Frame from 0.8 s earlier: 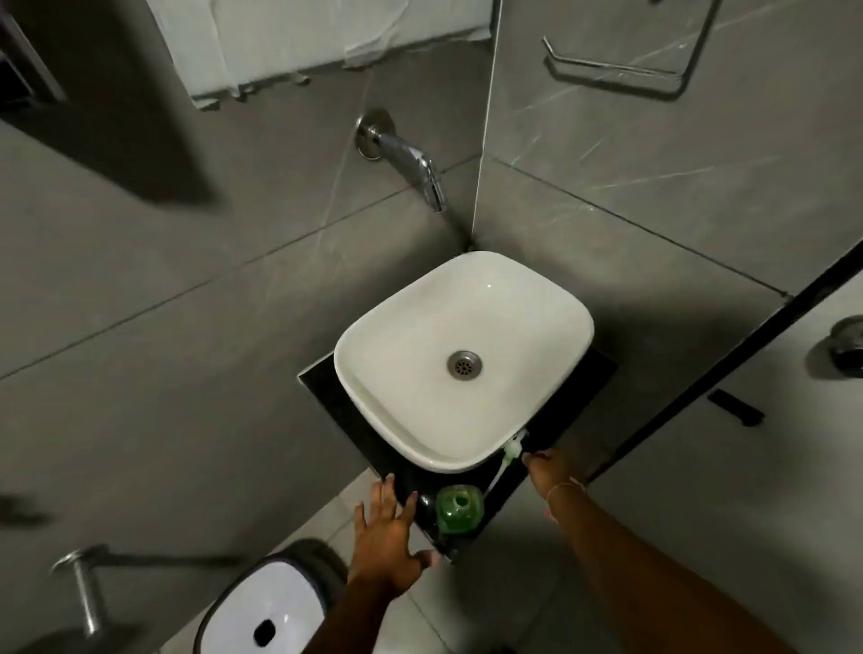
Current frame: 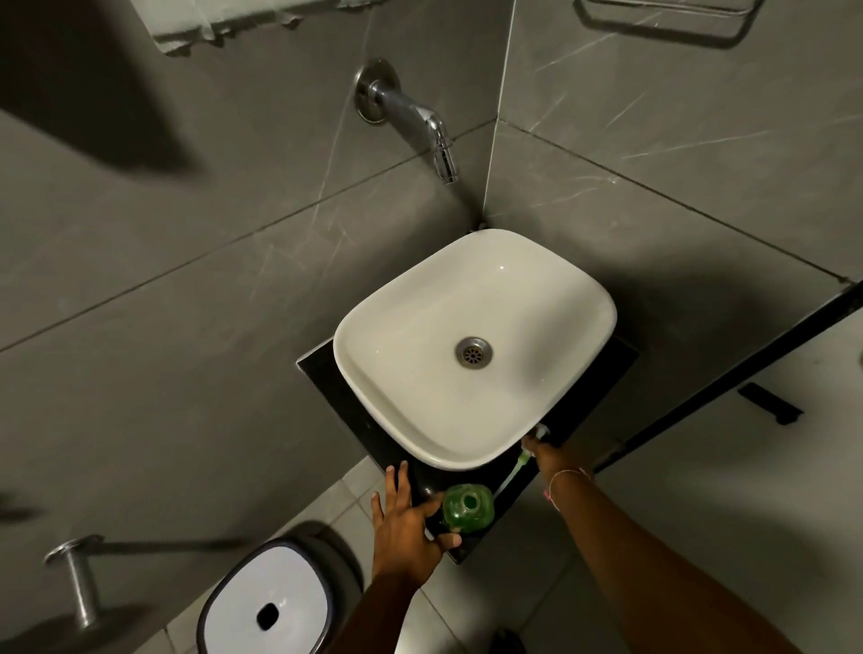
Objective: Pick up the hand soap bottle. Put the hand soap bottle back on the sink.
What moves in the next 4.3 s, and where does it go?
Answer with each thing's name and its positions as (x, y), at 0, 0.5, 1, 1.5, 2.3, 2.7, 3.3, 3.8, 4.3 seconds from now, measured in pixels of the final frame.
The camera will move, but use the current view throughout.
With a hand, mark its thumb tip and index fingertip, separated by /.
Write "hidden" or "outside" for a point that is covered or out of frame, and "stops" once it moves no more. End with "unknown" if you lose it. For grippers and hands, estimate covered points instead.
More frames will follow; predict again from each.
white soap pump with tube: (529, 450) (515, 464) (471, 500) (471, 498) (475, 505) (470, 502) (469, 497) stops
left hand: (460, 539)/(450, 494) (459, 538)/(448, 495) (458, 539)/(444, 497) (454, 538)/(446, 503) stops
right hand: (520, 437)/(535, 458) (500, 474)/(520, 468) (460, 523)/(481, 495) (442, 513)/(480, 510) (443, 510)/(477, 506) (450, 517)/(472, 499) (438, 512)/(475, 502) (445, 517)/(475, 504) (450, 518)/(476, 497)

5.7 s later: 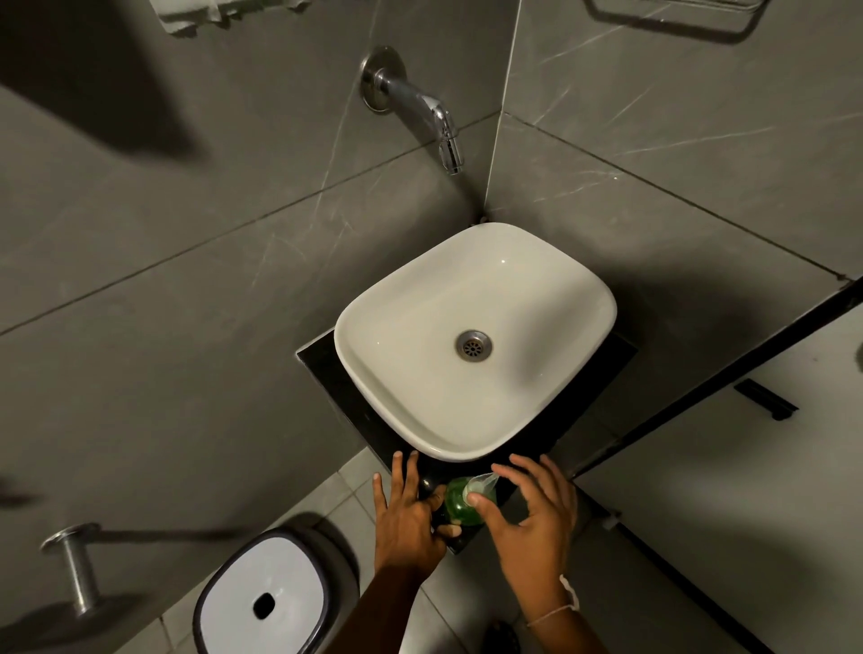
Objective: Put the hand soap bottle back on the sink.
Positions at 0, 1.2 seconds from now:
right hand: (471, 497)/(490, 470) (479, 519)/(470, 476)

